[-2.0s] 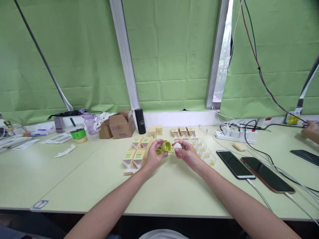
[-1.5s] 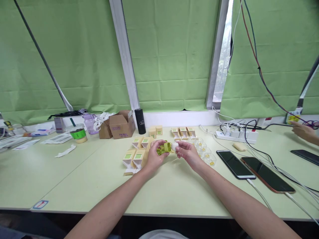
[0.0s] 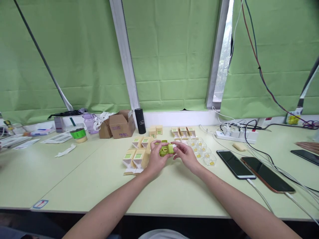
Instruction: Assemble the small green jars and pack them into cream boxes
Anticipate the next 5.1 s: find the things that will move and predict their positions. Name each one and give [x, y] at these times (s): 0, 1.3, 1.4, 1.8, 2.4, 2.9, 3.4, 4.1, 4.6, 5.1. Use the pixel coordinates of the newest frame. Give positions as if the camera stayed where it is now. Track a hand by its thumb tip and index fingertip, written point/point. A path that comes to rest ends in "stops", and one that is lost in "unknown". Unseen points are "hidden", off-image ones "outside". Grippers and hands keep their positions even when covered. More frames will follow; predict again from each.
green jar body: [166, 149] [168, 146] [168, 146] [169, 146] [169, 145] [170, 144] stops
left hand: [171, 154]/[169, 145] [171, 148]/[171, 142] [172, 148]/[172, 143] [172, 148]/[172, 143] [173, 148]/[171, 141] [175, 148]/[172, 140] [179, 145]/[176, 138] [177, 147]/[175, 140] [177, 146]/[174, 139] [177, 149]/[172, 138]
right hand: [173, 148]/[170, 144] [171, 154]/[170, 145] [172, 153]/[169, 144] [172, 152]/[169, 147] [174, 151]/[170, 147] [174, 150]/[170, 145] [178, 149]/[173, 142] [177, 150]/[171, 144] [177, 150]/[171, 142] [177, 149]/[176, 140]

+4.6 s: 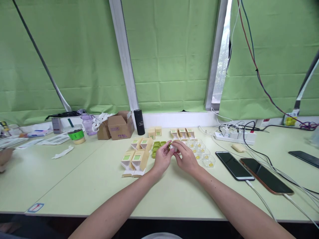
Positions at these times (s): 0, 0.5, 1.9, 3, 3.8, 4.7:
green jar body: [170, 146] [171, 146] [172, 146] [166, 141] [162, 139] [164, 139]
white inner cup: [172, 146] [174, 146] hidden [168, 139] stops
clear plastic jar casing: [209, 162] [209, 162] [209, 162] [184, 167] [177, 145] [172, 149]
left hand: [176, 148]/[173, 140] [176, 151]/[171, 140] [170, 149]/[173, 142] [170, 141]/[168, 142] [164, 138]/[164, 142] [165, 139]/[165, 142]
right hand: [176, 152]/[171, 144] [176, 151]/[175, 141] [179, 140]/[176, 145] [194, 168]/[187, 169] [179, 138]/[179, 138] [175, 147]/[176, 143]

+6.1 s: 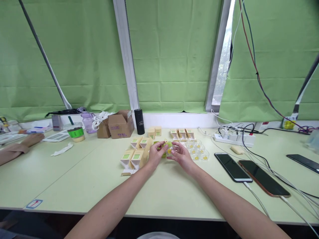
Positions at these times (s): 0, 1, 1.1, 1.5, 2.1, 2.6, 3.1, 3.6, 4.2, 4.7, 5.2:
green jar body: [168, 146] [170, 147] [170, 146] [171, 145] [174, 144] [174, 145] [172, 146] [170, 149] [173, 159] stops
clear plastic jar casing: [169, 151] [170, 149] [170, 149] [171, 147] [174, 147] [174, 148] [173, 147] [171, 150] [173, 163] stops
left hand: [169, 145]/[168, 145] [168, 145]/[167, 142] [169, 147]/[167, 142] [171, 149]/[169, 143] [170, 147]/[168, 142] [170, 148]/[168, 143] [172, 151]/[169, 141] [171, 156]/[171, 146] [173, 166]/[174, 158] [170, 148]/[171, 144] [172, 140]/[173, 134]
right hand: [171, 151]/[172, 144] [171, 150]/[174, 141] [171, 149]/[174, 141] [172, 148]/[173, 143] [178, 144]/[177, 139] [178, 145]/[177, 141] [173, 150]/[178, 139] [180, 143]/[182, 138] [182, 143]/[183, 140] [182, 143]/[183, 139] [180, 144]/[180, 142]

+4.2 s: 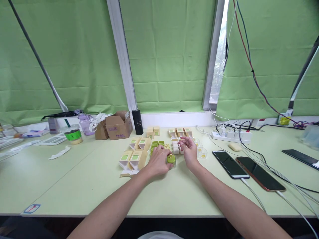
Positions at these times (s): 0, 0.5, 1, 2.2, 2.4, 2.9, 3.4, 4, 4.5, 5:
cream box with green label: [172, 133] [172, 133] [172, 133] [169, 124] [175, 131] [177, 135] [174, 141] [169, 151] [162, 141] [164, 138]
left hand: [172, 166]/[173, 157] [168, 148]/[169, 143] [171, 140]/[172, 133] [166, 132]/[164, 125] [166, 143]/[168, 133] [167, 142]/[167, 135] [167, 147]/[165, 136] [166, 151]/[166, 142] [165, 148]/[161, 137] [162, 143]/[156, 134]
right hand: [180, 142]/[181, 139] [181, 143]/[181, 139] [178, 143]/[178, 142] [178, 138]/[178, 138] [175, 138]/[176, 138] [176, 140]/[179, 135] [175, 148]/[175, 138] [178, 148]/[177, 136] stops

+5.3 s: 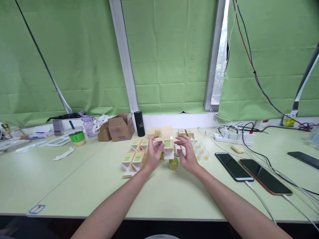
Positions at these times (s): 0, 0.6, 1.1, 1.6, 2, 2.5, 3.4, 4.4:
left hand: [165, 144]/[159, 138] [165, 144]/[161, 140] [168, 150]/[167, 140] [169, 149]/[168, 141] [169, 148]/[168, 142] [169, 149]/[168, 143] [175, 161]/[170, 138] [169, 150]/[167, 141]

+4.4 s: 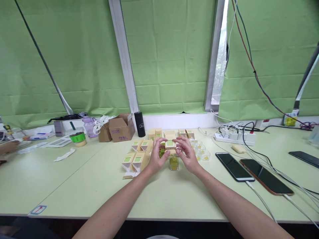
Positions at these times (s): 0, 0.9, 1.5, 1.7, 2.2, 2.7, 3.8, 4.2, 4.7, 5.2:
green jar body: [174, 161] [174, 161] [174, 161] [174, 161] [174, 161] [174, 161] [174, 161] [174, 161] [174, 162] [185, 140]
clear plastic jar casing: [174, 166] [174, 166] [174, 166] [174, 166] [174, 166] [174, 166] [174, 166] [174, 166] [174, 165] [184, 143]
cream box with green label: [170, 141] [169, 143] [170, 142] [170, 142] [170, 142] [170, 141] [166, 140] [164, 140] [161, 144] [170, 157]
left hand: [169, 150]/[168, 141] [168, 149]/[167, 143] [169, 150]/[167, 143] [170, 151]/[167, 143] [170, 150]/[167, 143] [170, 149]/[168, 143] [166, 145]/[163, 139] [166, 144]/[161, 141] [162, 148]/[159, 140] [169, 161]/[166, 153]
right hand: [177, 149]/[173, 141] [175, 152]/[173, 142] [173, 151]/[173, 142] [173, 151]/[173, 142] [174, 150]/[173, 143] [174, 150]/[172, 143] [173, 152]/[171, 140] [174, 152]/[169, 145] [174, 167]/[174, 161] [183, 142]/[184, 137]

